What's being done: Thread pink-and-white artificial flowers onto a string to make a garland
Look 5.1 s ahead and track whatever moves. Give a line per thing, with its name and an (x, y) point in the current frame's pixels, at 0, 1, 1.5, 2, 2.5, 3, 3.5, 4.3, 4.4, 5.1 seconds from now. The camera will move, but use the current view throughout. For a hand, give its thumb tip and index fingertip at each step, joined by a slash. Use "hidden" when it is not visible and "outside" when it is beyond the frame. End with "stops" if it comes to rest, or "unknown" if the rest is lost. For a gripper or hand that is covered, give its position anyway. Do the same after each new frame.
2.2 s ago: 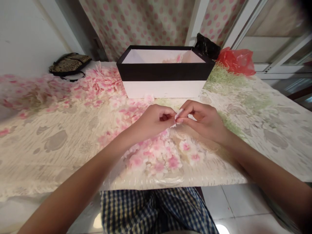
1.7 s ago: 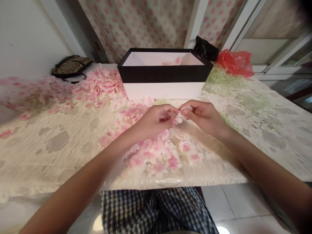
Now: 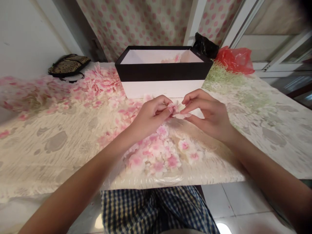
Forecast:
small pink-and-white artificial flower: (179, 112) (190, 103) (191, 103) (193, 102) (191, 106) (189, 112) (192, 110) (188, 121) (189, 121) (190, 125)
sprig with two pink-and-white blossoms: (190, 151) (190, 151) (190, 151) (188, 142) (173, 128) (179, 132) (177, 131) (181, 134) (182, 134) (185, 137)
left hand: (176, 109)/(175, 110) (178, 118)/(183, 118) (178, 144)/(198, 156) (184, 144)/(184, 149) (175, 116)/(161, 126) (179, 122)/(182, 116) (184, 119)/(182, 121) (183, 119)/(179, 123) (184, 120)/(180, 123) (184, 127)/(181, 129)
right hand: (183, 116)/(182, 115) (186, 108)/(186, 98) (192, 103)/(186, 104) (194, 103)/(187, 102) (191, 106)/(195, 103) (188, 113)/(188, 111) (190, 115)/(189, 108) (187, 125)/(187, 122) (188, 126)/(188, 122) (187, 129)/(190, 126)

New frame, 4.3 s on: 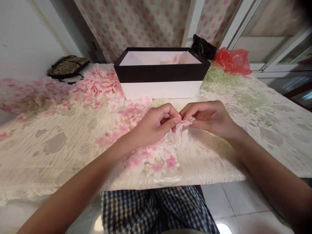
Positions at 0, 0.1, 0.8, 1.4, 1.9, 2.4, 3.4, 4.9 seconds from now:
small pink-and-white artificial flower: (186, 122) (187, 122) (188, 126) (224, 61) hidden hidden hidden hidden
sprig with two pink-and-white blossoms: (179, 135) (181, 135) (183, 138) (192, 63) hidden hidden hidden hidden
left hand: (181, 120)/(177, 124) (182, 121)/(178, 123) (182, 127)/(180, 130) (160, 94)/(166, 101) (162, 114)/(165, 113) (163, 118)/(162, 122) (158, 106)/(162, 107) (169, 108)/(164, 110)
right hand: (186, 125)/(185, 123) (187, 126)/(187, 123) (186, 130)/(188, 127) (226, 74)/(225, 64) (186, 108)/(185, 107) (184, 119)/(183, 124) unknown

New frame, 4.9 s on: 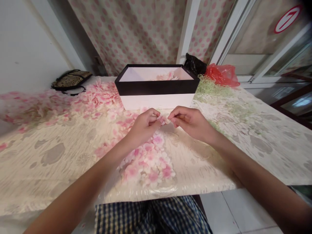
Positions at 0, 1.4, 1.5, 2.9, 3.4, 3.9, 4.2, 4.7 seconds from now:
small pink-and-white artificial flower: (163, 120) (167, 124) (167, 124) (164, 124) (167, 123) (170, 121) (177, 116) (178, 111)
left hand: (165, 120)/(160, 121) (167, 123)/(168, 121) (154, 114)/(156, 114) (160, 121)/(164, 123) (169, 123)/(167, 111) (170, 124)/(170, 115) (169, 138)/(176, 141) (165, 123)/(167, 112)
right hand: (172, 120)/(171, 121) (172, 121)/(169, 114) (176, 117)/(171, 114) (172, 120)/(175, 120) (172, 125)/(170, 128) (172, 122)/(170, 118) (178, 114)/(175, 115) (175, 111)/(179, 108)

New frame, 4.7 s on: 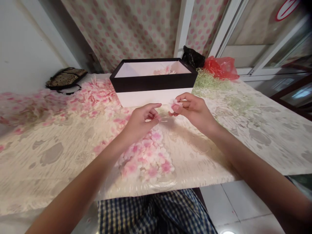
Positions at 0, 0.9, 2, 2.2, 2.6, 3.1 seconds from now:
small pink-and-white artificial flower: (175, 106) (173, 110) (171, 120) (170, 122) (170, 130) (170, 132)
left hand: (162, 119)/(164, 108) (166, 120)/(167, 121) (170, 124)/(169, 127) (170, 126)/(167, 131) (168, 131)/(164, 137) (168, 132)/(165, 139)
right hand: (172, 106)/(176, 104) (170, 110)/(174, 108) (170, 122)/(168, 122) (169, 124)/(168, 124) (168, 133)/(171, 127) (168, 135)/(171, 130)

